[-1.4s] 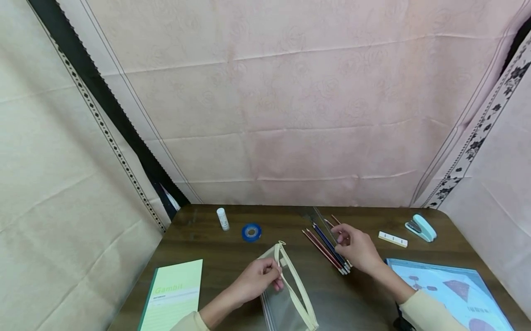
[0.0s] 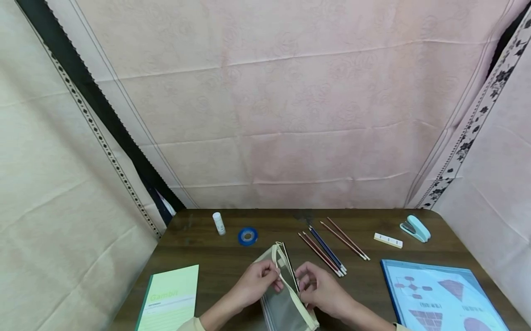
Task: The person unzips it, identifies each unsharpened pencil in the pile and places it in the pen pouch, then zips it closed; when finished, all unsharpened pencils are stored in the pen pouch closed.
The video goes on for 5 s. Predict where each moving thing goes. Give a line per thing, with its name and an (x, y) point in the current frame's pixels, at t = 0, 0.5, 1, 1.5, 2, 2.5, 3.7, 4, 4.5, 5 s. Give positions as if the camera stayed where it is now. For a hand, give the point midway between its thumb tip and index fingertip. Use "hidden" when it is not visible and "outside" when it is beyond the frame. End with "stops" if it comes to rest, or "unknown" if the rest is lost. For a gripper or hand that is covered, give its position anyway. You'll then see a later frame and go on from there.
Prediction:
red unsharpened pencil: (348, 238) (348, 238) (348, 238) (348, 238) (348, 238) (348, 238) (351, 238) (351, 237) (353, 236) (346, 226)
right hand: (295, 287) (293, 292) (297, 280) (318, 250) (339, 228) (341, 229) (341, 231) (342, 231) (344, 228) (339, 219)

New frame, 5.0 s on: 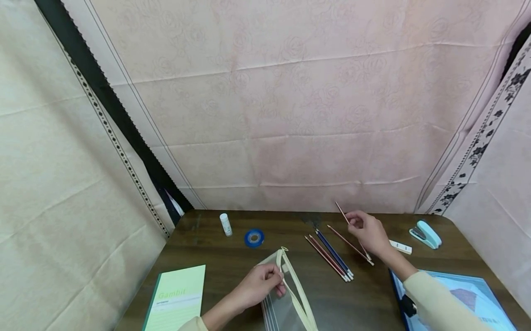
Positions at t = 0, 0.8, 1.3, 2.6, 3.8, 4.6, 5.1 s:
red unsharpened pencil: (353, 230) (326, 246) (309, 271) (298, 278) hidden hidden hidden
right hand: (346, 222) (323, 236) (306, 261) (295, 284) (296, 273) (292, 252) (291, 250)

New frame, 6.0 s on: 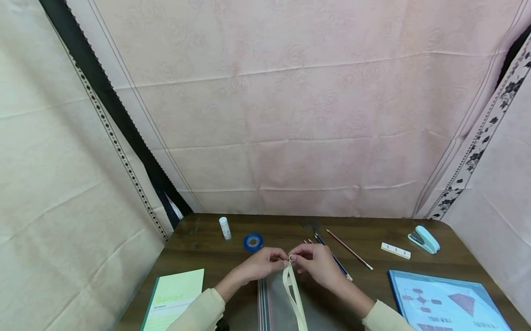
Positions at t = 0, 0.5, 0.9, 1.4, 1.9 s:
left hand: (286, 263) (285, 263) (287, 265) (281, 259) (272, 262)
right hand: (289, 257) (292, 260) (293, 264) (295, 273) (305, 288)

